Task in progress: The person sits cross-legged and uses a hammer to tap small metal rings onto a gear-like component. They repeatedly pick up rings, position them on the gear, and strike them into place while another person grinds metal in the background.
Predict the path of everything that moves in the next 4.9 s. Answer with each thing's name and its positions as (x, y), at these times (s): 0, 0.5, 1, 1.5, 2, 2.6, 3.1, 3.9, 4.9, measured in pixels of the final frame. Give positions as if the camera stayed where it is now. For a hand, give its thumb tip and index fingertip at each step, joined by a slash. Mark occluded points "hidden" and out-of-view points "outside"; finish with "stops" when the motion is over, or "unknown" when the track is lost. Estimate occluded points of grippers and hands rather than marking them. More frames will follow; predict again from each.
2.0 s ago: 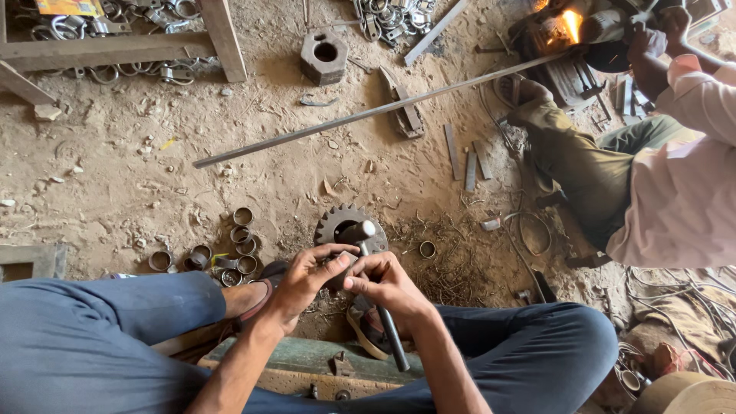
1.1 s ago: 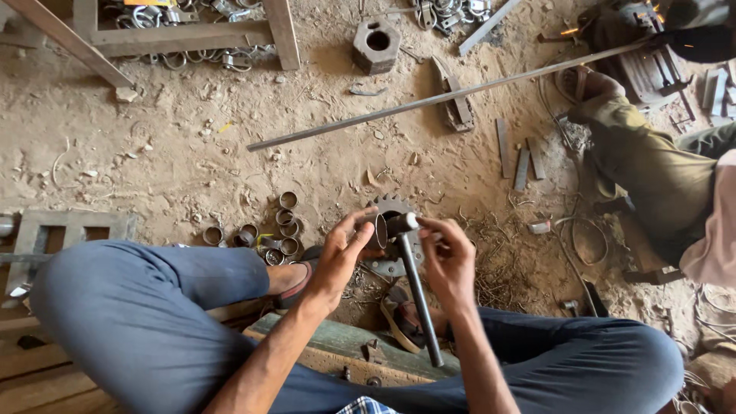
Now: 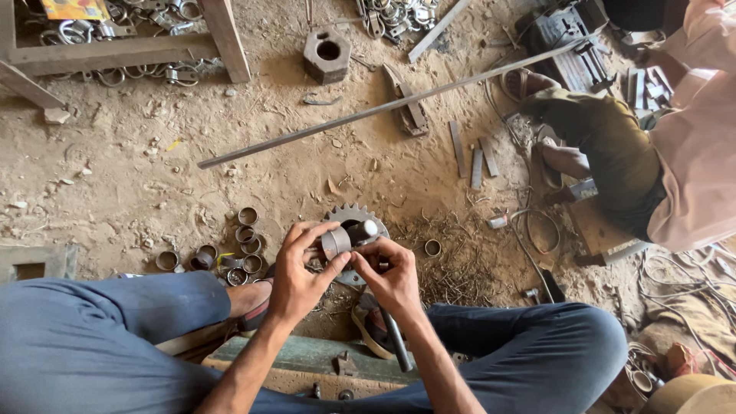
wide metal ring: (336, 243) (337, 243) (337, 240) (349, 245) (352, 246) (346, 244) (349, 247) (348, 250) (340, 242)
left hand: (348, 254)/(336, 225) (335, 245)/(341, 217) (320, 238)/(337, 218) (351, 268)/(350, 228) (355, 267)/(354, 233) (350, 267)/(344, 222) (354, 269)/(352, 231) (355, 270)/(351, 233) (344, 257)/(341, 221)
right hand: (354, 255)/(356, 255) (384, 238)/(379, 243) (373, 240)/(372, 221) (365, 253)/(361, 252) (368, 251)/(362, 255) (361, 259)/(358, 259) (372, 247)/(368, 258) (370, 252)/(371, 262) (365, 247)/(368, 229)

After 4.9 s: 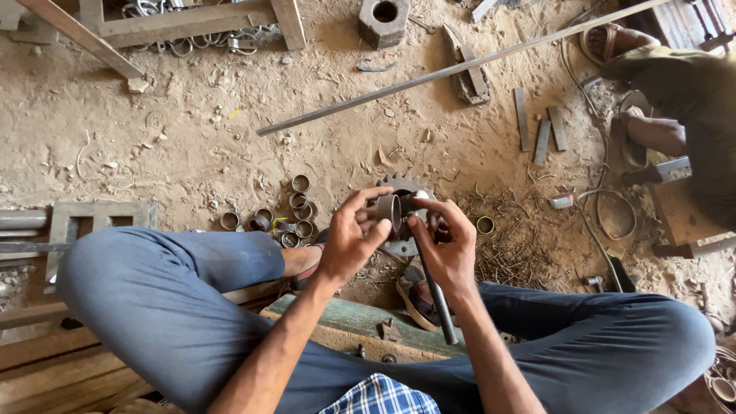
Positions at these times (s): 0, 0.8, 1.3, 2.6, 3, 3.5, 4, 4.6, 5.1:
steel hammer with metal handle: (428, 265) (432, 250) (432, 255) (427, 251) (424, 248) (425, 257) (428, 257) (422, 261) (420, 257)
wide metal ring: (389, 213) (393, 228) (381, 229) (384, 224) (395, 226) (400, 229) (402, 228) (382, 227) (392, 226)
left hand: (391, 228)/(391, 192) (389, 240)/(391, 210) (374, 232)/(383, 210) (374, 239)/(377, 205) (397, 245)/(389, 210) (403, 247)/(394, 209) (405, 249)/(395, 215) (376, 231)/(382, 203) (393, 245)/(385, 213)
right hand: (414, 220)/(418, 203) (405, 220)/(410, 210) (399, 224)/(404, 217) (401, 216)/(404, 205) (401, 217)/(406, 206) (404, 222)/(407, 209) (407, 220)/(409, 208) (397, 223)/(397, 216) (399, 223)/(405, 214)

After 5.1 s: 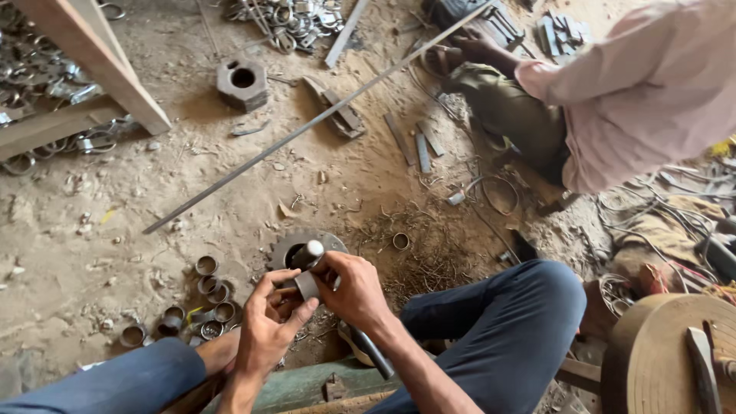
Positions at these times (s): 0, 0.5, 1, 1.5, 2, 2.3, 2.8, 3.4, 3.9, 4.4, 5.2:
wide metal ring: (307, 286) (294, 286) (308, 281) (301, 282) (306, 284) (312, 284) (309, 288) (294, 293) (312, 286) (302, 297) (300, 292)
left hand: (312, 304)/(297, 275) (273, 281)/(298, 266) (307, 292)/(303, 271) (284, 280)/(300, 266) (292, 283)/(306, 267) (315, 293)/(307, 272) (305, 291)/(307, 271) (276, 278)/(300, 277) (320, 298)/(304, 277) (290, 285)/(306, 278) (282, 276)/(296, 279)
right hand: (314, 280)/(317, 270) (314, 278)/(316, 285) (323, 273)/(324, 269) (321, 269)/(319, 263) (320, 271)/(319, 272) (322, 274)/(320, 265) (319, 276)/(319, 268) (312, 284)/(317, 285) (316, 281)/(321, 274) (321, 287)/(326, 288) (304, 283)/(300, 267)

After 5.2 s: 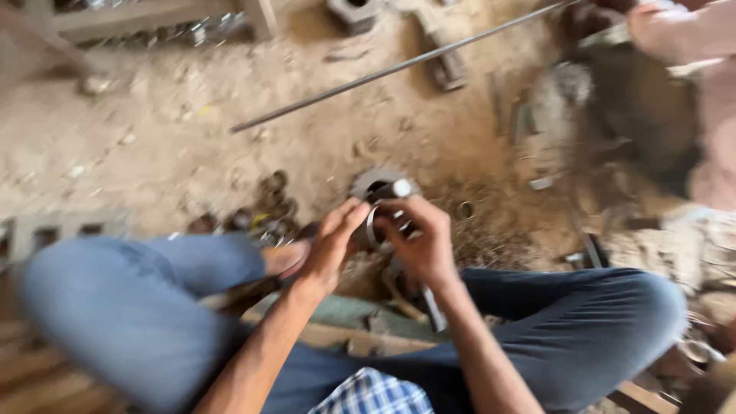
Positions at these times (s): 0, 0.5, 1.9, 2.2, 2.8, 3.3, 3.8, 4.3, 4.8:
steel hammer with metal handle: (414, 253) (405, 247) (408, 257) (408, 257) (407, 255) (402, 251) (396, 251) (405, 254) (410, 254)
wide metal ring: (370, 229) (361, 230) (365, 232) (358, 228) (362, 233) (353, 233) (342, 235) (364, 227) (367, 231)
left hand: (357, 208)/(367, 215) (350, 216)/(356, 221) (352, 205)/(369, 222) (343, 200)/(363, 216) (352, 206)/(366, 219) (352, 208)/(367, 216) (340, 219)/(349, 219) (365, 214)/(374, 212) (363, 214)/(372, 218)
right hand: (376, 221)/(377, 204) (369, 220)/(376, 209) (398, 209)/(386, 212) (389, 216)/(384, 211) (376, 225)/(378, 216) (375, 219)/(376, 209) (361, 223)/(366, 217) (377, 221)/(386, 208) (385, 220)/(386, 210)

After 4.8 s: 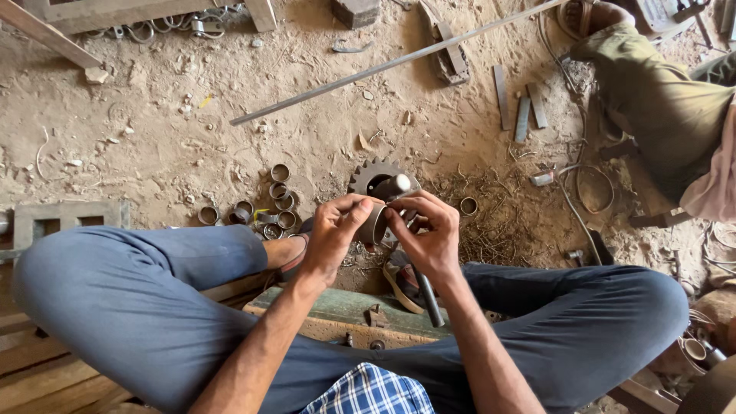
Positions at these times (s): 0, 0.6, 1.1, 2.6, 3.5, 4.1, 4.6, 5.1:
wide metal ring: (371, 223) (368, 220) (369, 218) (365, 218) (370, 216) (375, 214) (370, 215) (346, 203)
left hand: (367, 206)/(377, 209) (360, 199)/(376, 209) (364, 200)/(373, 216) (364, 205)/(369, 198) (366, 211)/(373, 194) (374, 219)/(378, 196) (368, 216)/(373, 192) (334, 192)/(349, 186)
right hand: (390, 212)/(391, 202) (384, 208)/(385, 198) (386, 210)/(390, 201) (380, 206)/(388, 199) (382, 206)/(387, 196) (387, 204)/(395, 198) (384, 207)/(390, 200) (365, 222)/(359, 207)

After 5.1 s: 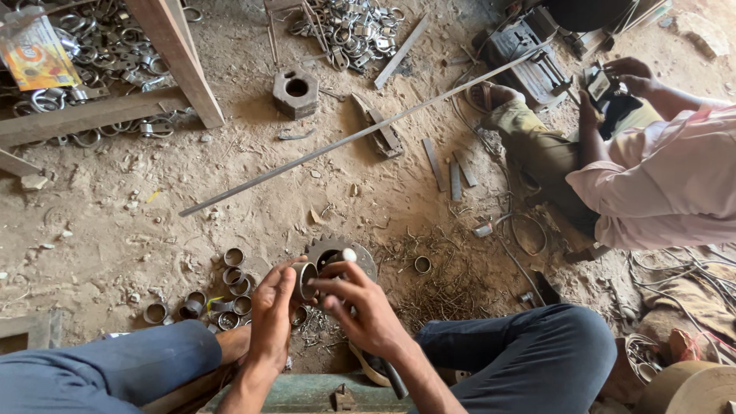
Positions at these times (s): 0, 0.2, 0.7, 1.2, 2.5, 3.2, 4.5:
wide metal ring: (304, 282) (304, 286) (312, 301) (315, 300) (301, 287) (302, 282) (315, 282)
left hand: (290, 273)/(305, 264) (290, 270)/(307, 273) (311, 282)/(320, 291) (313, 284)/(324, 294) (286, 273)/(288, 271) (277, 266)/(305, 261) (310, 267)/(318, 261)
right hand: (323, 300)/(316, 286) (315, 317)/(310, 300) (320, 324)/(316, 316) (317, 326)/(317, 314) (320, 298)/(325, 286) (350, 289)/(353, 285) (322, 297)/(327, 299)

